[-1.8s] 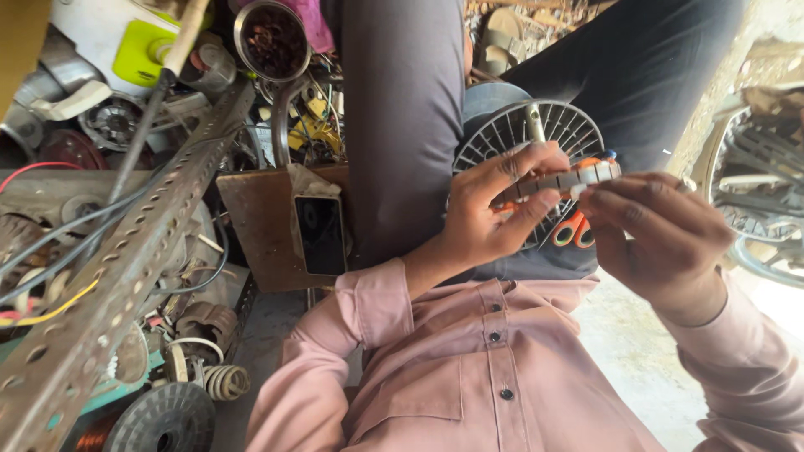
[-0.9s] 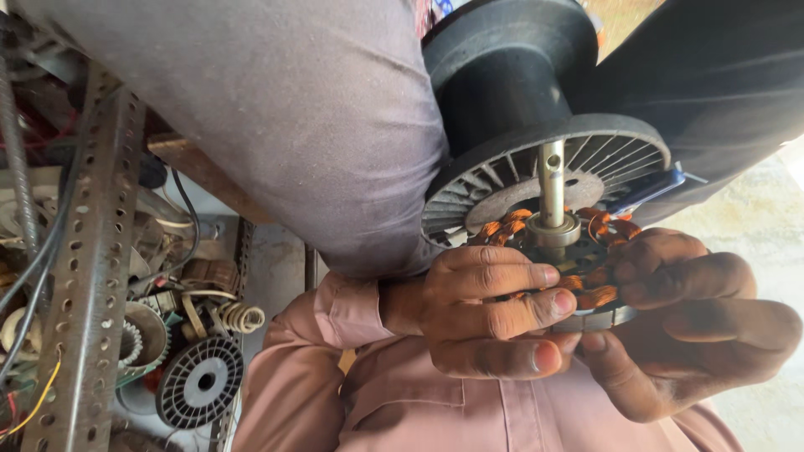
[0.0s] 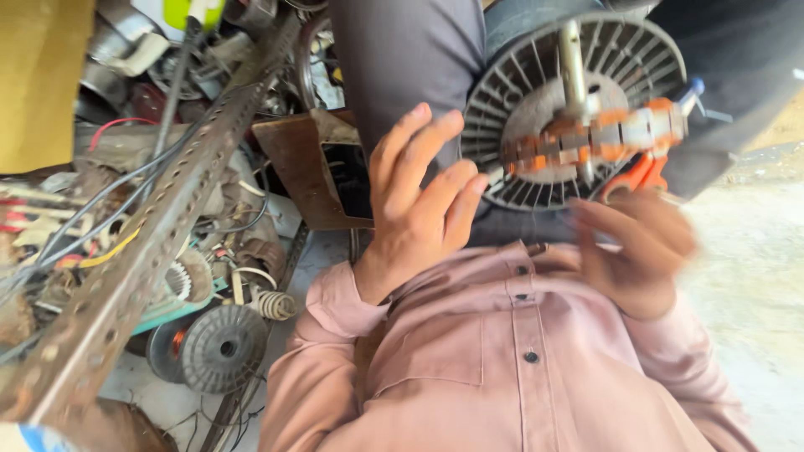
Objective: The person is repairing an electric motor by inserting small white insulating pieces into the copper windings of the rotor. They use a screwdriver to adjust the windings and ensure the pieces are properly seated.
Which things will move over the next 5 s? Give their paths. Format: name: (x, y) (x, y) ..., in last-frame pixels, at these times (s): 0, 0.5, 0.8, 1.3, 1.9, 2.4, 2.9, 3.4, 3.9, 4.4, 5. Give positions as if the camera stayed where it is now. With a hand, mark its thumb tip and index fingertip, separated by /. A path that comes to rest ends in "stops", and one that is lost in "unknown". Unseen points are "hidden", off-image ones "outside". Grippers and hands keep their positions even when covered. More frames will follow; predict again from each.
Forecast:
small white insulating piece: hidden (532, 203) (552, 212) (565, 252) (574, 283) (564, 262) (583, 264) hidden hidden hidden (574, 273)
left hand: (481, 176)/(469, 166) (491, 217)/(481, 210) (540, 241)/(528, 226) (563, 256)/(558, 255) (579, 299)/(569, 295) (574, 306)/(562, 299) (601, 337)/(589, 326) (582, 339)/(566, 328) (582, 335)/(572, 326) (562, 309)/(552, 294) (581, 286)/(574, 282)
right hand: (577, 205)/(579, 191) (535, 201)/(542, 199) (571, 215)/(568, 210) (590, 248)/(578, 239) (597, 272)/(578, 263) (571, 234)/(564, 236) (590, 221)/(574, 212) (572, 224)/(565, 219) (579, 281)/(581, 272) (556, 274)/(611, 261) (583, 267)/(582, 249)

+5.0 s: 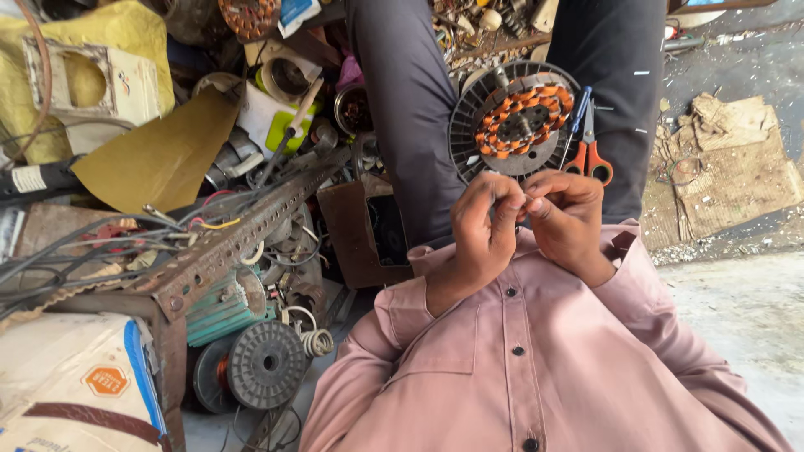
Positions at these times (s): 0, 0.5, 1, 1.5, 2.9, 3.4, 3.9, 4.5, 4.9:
copper-wound motor rotor with shaft: (524, 118) (524, 118) (524, 118) (499, 78) (506, 52) (511, 72) (509, 69) (508, 67) (495, 57)
small white insulating piece: (524, 201) (527, 195) (528, 159) (532, 111) (531, 117) (527, 118) (527, 119) (521, 120) (519, 112)
left hand: (521, 192)/(520, 199) (524, 193)/(521, 192) (496, 137)/(470, 119) (506, 137)/(490, 106) (523, 108)/(503, 56) (520, 115)/(503, 89) (516, 110)/(504, 85) (512, 109)/(507, 75) (501, 98)/(494, 62)
right hand: (535, 204)/(533, 194) (535, 197)/(536, 192) (538, 159)/(538, 153) (539, 108)/(540, 97) (542, 120)/(544, 105) (536, 126)/(539, 110) (534, 124)/(538, 109) (539, 126)/(532, 109) (531, 115)/(527, 100)

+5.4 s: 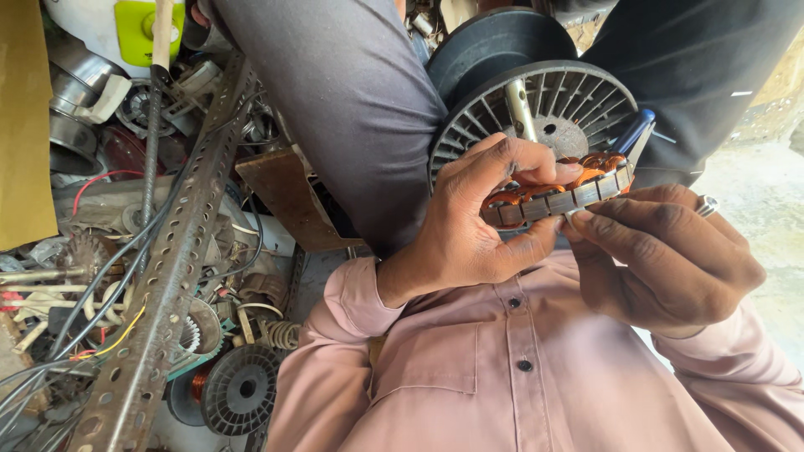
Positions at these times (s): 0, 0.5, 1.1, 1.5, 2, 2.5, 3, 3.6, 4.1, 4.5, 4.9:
copper-wound motor rotor with shaft: (554, 192) (546, 182) (527, 163) (518, 163) (530, 166) (567, 188) (579, 243) (570, 241) (569, 237) (576, 250) (572, 235)
blue screwdriver: (632, 136) (632, 136) (632, 136) (632, 136) (632, 136) (632, 136) (659, 115) (774, 248) (761, 272) (769, 336) (676, 266)
small white insulating piece: (572, 216) (558, 223) (547, 201) hidden hidden hidden hidden hidden hidden hidden hidden
left hand: (549, 211)/(548, 175) (544, 224)/(537, 168) (532, 192)/(498, 169) (535, 184)/(514, 171) (543, 201)/(500, 204) (568, 221)/(527, 199) (598, 290)/(569, 301) (587, 280)/(563, 285) (587, 280)/(564, 285) (596, 282)/(568, 278) (500, 269)/(484, 250)
right hand: (582, 211)/(586, 208) (572, 214)/(584, 197) (562, 226)/(599, 195) (563, 231)/(626, 196) (551, 215)/(635, 189) (686, 182)/(691, 138) (642, 140)/(658, 140) (785, 276)/outside (755, 307)/outside (783, 352)/outside (648, 206)/(649, 217)

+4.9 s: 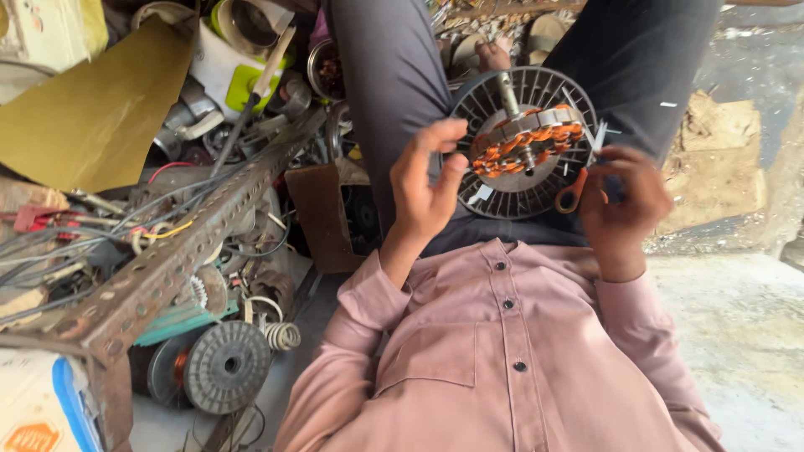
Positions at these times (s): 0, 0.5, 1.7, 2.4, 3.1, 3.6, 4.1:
copper-wound motor rotor with shaft: (526, 142) (526, 142) (526, 142) (526, 142) (526, 142) (526, 142) (515, 127)
blue screwdriver: (624, 197) (556, 177) stops
small white insulating piece: (484, 192) (490, 188) (539, 241) (543, 233) (543, 232) (539, 210) (565, 132)
left hand: (473, 150)/(461, 129) (490, 195)/(489, 180) (540, 246)/(535, 239) (539, 239)/(532, 225) (541, 228)/(539, 227) (523, 203)/(523, 192) (509, 148)/(495, 112)
right hand: (599, 160)/(599, 165) (577, 179)/(583, 178) (553, 240)/(544, 237) (547, 231)/(545, 226) (549, 232)/(547, 221) (530, 216)/(540, 204) (570, 129)/(579, 131)

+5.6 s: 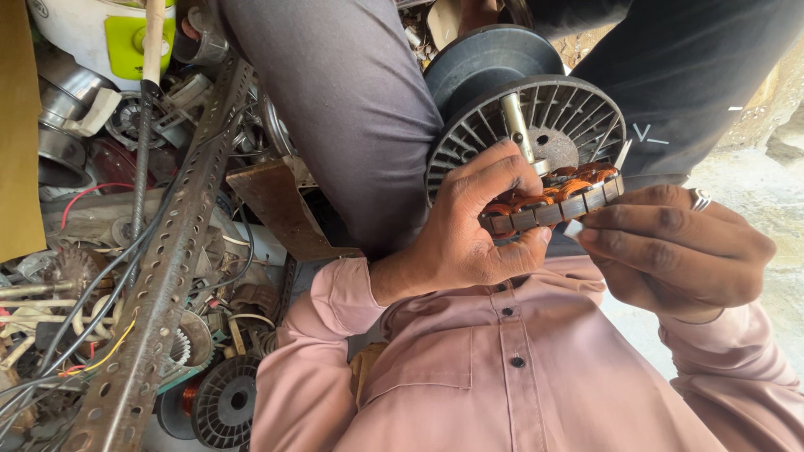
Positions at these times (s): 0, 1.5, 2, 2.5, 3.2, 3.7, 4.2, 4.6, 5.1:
copper-wound motor rotor with shaft: (549, 201) (546, 199) (547, 188) (544, 185) (544, 190) (576, 192) stops
small white insulating piece: (573, 229) (554, 221) (558, 216) hidden hidden hidden hidden hidden hidden
small white insulating piece: hidden hidden hidden hidden hidden hidden hidden (540, 225) (552, 274)
left hand: (540, 227)/(532, 197) (539, 222)/(531, 193) (548, 225)/(528, 186) (559, 205)/(546, 171) (559, 212)/(539, 180) (464, 252)/(455, 242) (480, 297)/(481, 299) (538, 280)/(528, 269) (554, 297)/(549, 284)
right hand: (580, 221)/(591, 225) (576, 210)/(565, 205) (562, 210)/(574, 197) (584, 226)/(638, 181) (577, 223)/(645, 189) (548, 238)/(552, 234) (527, 245)/(518, 244) (552, 228)/(550, 227) (566, 256)/(560, 251)

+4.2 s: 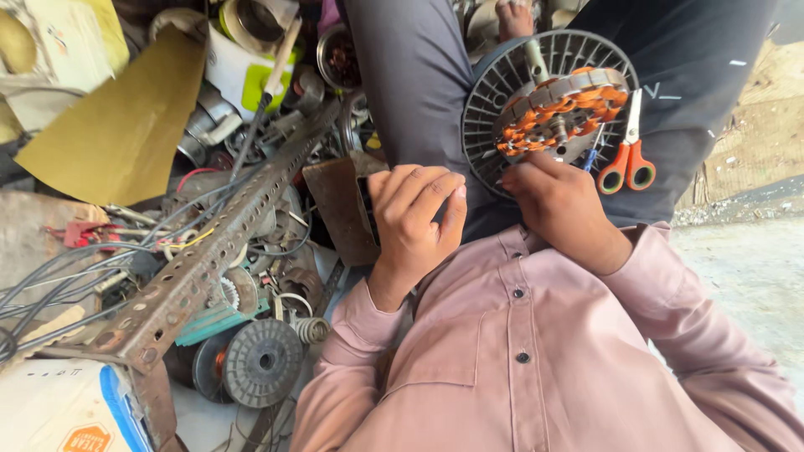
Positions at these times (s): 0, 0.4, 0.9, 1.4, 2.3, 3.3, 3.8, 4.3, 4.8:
copper-wound motor rotor with shaft: (562, 112) (562, 112) (562, 112) (562, 112) (562, 112) (562, 112) (562, 112) (562, 112) (537, 116)
small white insulating piece: hidden (533, 178) (537, 197) (548, 219) (536, 208) (551, 211) (558, 214) (561, 164) (565, 110)
left hand: (461, 185)/(460, 179) (522, 197)/(513, 189) (532, 200)/(530, 196) (551, 229)/(544, 218) (522, 208)/(529, 210) (550, 208)/(543, 207) (556, 212)/(550, 207) (525, 157)/(503, 129) (535, 135)/(512, 79)
right hand: (518, 188)/(508, 181) (544, 181)/(542, 180) (553, 192)/(547, 188) (565, 219)/(556, 212) (531, 211)/(533, 202) (558, 211)/(559, 199) (563, 208)/(564, 202) (574, 163)/(572, 152) (573, 100)/(578, 103)

